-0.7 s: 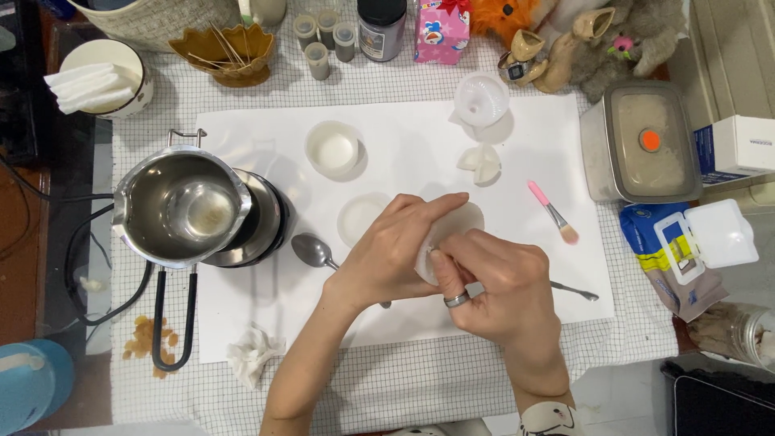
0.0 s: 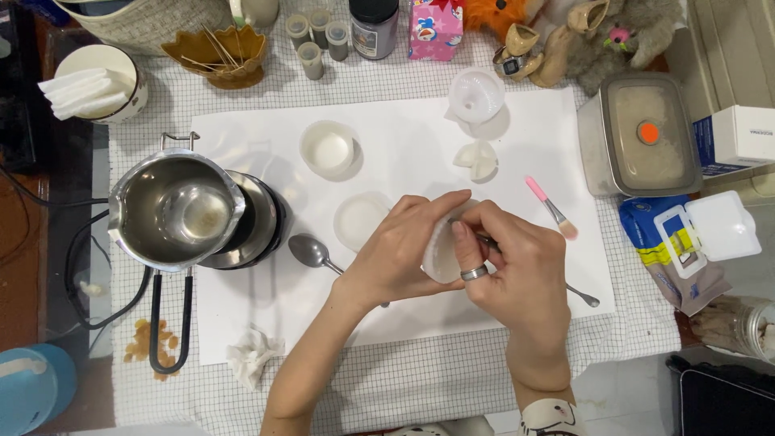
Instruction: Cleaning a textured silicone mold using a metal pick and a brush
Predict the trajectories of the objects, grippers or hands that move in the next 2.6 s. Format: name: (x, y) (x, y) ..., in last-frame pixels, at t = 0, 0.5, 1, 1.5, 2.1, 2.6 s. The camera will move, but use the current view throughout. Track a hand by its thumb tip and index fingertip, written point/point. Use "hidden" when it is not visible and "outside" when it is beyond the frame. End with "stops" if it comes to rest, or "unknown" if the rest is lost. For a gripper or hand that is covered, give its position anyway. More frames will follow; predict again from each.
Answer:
white ribbed silicone mold: (454, 242) (452, 238) (459, 240) (452, 233) (443, 257) (459, 264)
long metal pick: (527, 263) (524, 274) (536, 260) (528, 278) (589, 257) (598, 262)
left hand: (470, 271)/(463, 195) (465, 261)/(460, 195) (474, 270)/(465, 196) (461, 263)/(457, 192) (443, 312)/(462, 211) (465, 301)/(483, 224)
right hand: (457, 221)/(461, 246) (443, 242)/(448, 263) (464, 218)/(467, 242) (441, 248)/(442, 268) (501, 228)/(504, 246) (506, 234)/(512, 249)

